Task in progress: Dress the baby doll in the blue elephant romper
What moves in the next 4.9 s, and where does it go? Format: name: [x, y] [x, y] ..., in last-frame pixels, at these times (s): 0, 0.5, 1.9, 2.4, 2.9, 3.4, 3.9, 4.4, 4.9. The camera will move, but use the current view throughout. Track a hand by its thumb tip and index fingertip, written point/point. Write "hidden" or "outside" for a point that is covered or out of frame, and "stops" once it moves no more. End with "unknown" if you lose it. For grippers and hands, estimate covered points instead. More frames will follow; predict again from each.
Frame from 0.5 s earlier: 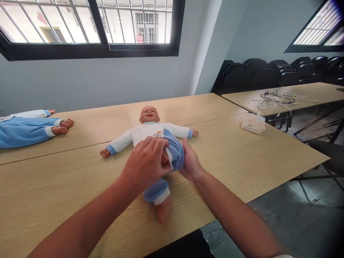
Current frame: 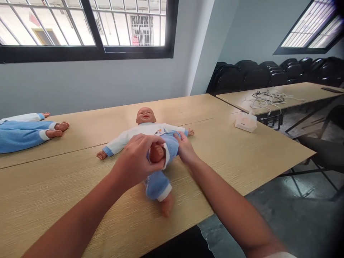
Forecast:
baby doll in a white top: [149, 147] [154, 147] [150, 148] [151, 151] [153, 151] [152, 152] [149, 154] [145, 153] [140, 153]
blue elephant romper: [163, 159] [161, 153] [157, 159] [159, 156] [159, 157] [155, 163] [149, 165] [142, 164] [137, 163]
left hand: [160, 156]/[163, 144] [181, 170]/[183, 159] [131, 152]/[135, 149] [143, 167]/[140, 167] [136, 150]/[135, 149] [144, 182]/[134, 169] [168, 228]/[164, 212] [146, 221]/[146, 215] [128, 222]/[122, 211]

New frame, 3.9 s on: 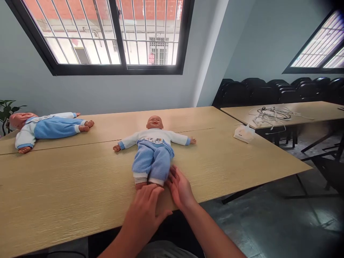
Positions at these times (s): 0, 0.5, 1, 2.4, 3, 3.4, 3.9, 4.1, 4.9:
baby doll in a white top: [154, 149] [151, 148] [148, 147] [156, 153] [158, 157] stops
blue elephant romper: [153, 157] [148, 155] [144, 154] [155, 159] [157, 165] [153, 163] [151, 157] [151, 158] [153, 160]
left hand: [163, 202]/[161, 189] [147, 195]/[148, 190] [135, 192]/[131, 184] [145, 174]/[148, 168] [139, 142]/[140, 142] [138, 143]/[137, 143] [135, 144]/[135, 142] stops
right hand: [175, 168]/[172, 165] [158, 158]/[158, 156] [161, 154]/[160, 156] [169, 180]/[171, 157] [145, 145]/[145, 139] [149, 143]/[147, 141] [147, 144]/[150, 140] [148, 147]/[148, 143] [133, 139]/[128, 138]

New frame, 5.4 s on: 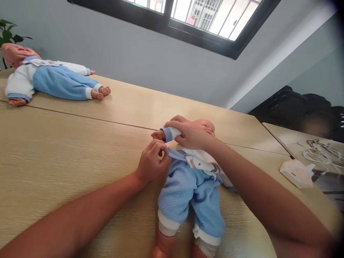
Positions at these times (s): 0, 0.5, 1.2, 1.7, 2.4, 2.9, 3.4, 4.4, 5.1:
baby doll in a white top: [192, 174] [195, 181] [194, 183] [191, 179] [192, 185] [190, 185] [182, 185] stops
blue elephant romper: [191, 188] [193, 195] [190, 200] [188, 196] [189, 203] [188, 205] [187, 209] [205, 219] [210, 225]
left hand: [165, 153]/[165, 154] [168, 153]/[163, 153] [175, 149]/[167, 153] [175, 163]/[175, 152] [153, 148]/[149, 154] [152, 153]/[149, 157] [161, 149]/[153, 138] [219, 180]/[223, 178] [222, 182]/[228, 184]
right hand: [180, 135]/[164, 129] [196, 148]/[177, 147] [173, 142]/[178, 148] [172, 134]/[177, 140] [184, 142]/[190, 149] [218, 175]/[219, 187] [230, 196]/[231, 198] [235, 199]/[242, 210] [264, 198]/[248, 192]

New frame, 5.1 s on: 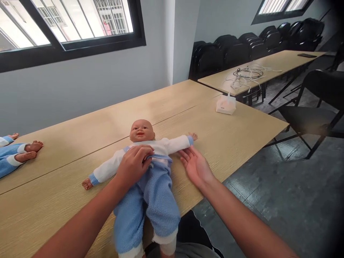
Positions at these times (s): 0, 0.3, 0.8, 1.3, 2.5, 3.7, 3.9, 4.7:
left hand: [149, 155]/[152, 154] [147, 155]/[149, 152] [151, 147]/[152, 145] [154, 148]/[155, 145] [154, 152]/[155, 154] [162, 164]/[162, 155] [161, 169]/[166, 161] [129, 142]/[130, 130]
right hand: [190, 144]/[184, 145] [174, 133]/[174, 123] [164, 158]/[156, 150] [164, 164]/[156, 159] [167, 164]/[172, 167] [167, 151]/[168, 154] [170, 147]/[171, 150] [156, 131]/[156, 137]

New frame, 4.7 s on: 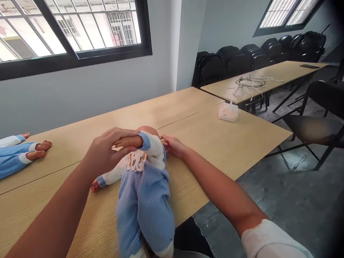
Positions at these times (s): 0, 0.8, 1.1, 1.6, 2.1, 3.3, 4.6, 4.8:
baby doll in a white top: [143, 179] [151, 179] [153, 179] [152, 176] [153, 175] [147, 163] [143, 174] [143, 174]
blue elephant romper: [144, 196] [153, 195] [156, 196] [156, 196] [155, 193] [146, 176] [146, 178] [146, 179]
left hand: [136, 144]/[137, 134] [170, 158]/[170, 150] [180, 171]/[181, 154] [134, 188]/[134, 173] [129, 173]/[129, 173] [134, 221]/[133, 213] [132, 223]/[135, 230] [135, 229]/[135, 243]
right hand: [159, 135]/[159, 141] [176, 148]/[173, 142] [182, 156]/[185, 149] [197, 162]/[200, 158] [177, 161]/[176, 162] [150, 255]/[147, 252] outside outside

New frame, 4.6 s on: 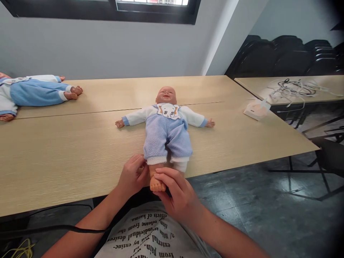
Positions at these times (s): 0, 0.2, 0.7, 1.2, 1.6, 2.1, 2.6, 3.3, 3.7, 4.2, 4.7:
left hand: [146, 163]/[147, 168] [148, 167]/[147, 174] [151, 167]/[152, 167] [148, 169]/[147, 172] [177, 195]/[187, 185] [176, 189]/[175, 187] [170, 190]/[172, 184] [179, 198]/[184, 185] [186, 159]/[188, 154] [181, 150]/[184, 147] [128, 120]/[127, 121]
right hand: [159, 186]/[155, 175] [160, 186]/[156, 174] [151, 185]/[147, 181] [147, 192]/[150, 186] [187, 162]/[184, 160] [188, 177]/[187, 178] [183, 171]/[180, 174] [206, 127]/[206, 130] [204, 124]/[205, 126] [210, 124]/[211, 124] [198, 124]/[199, 116]

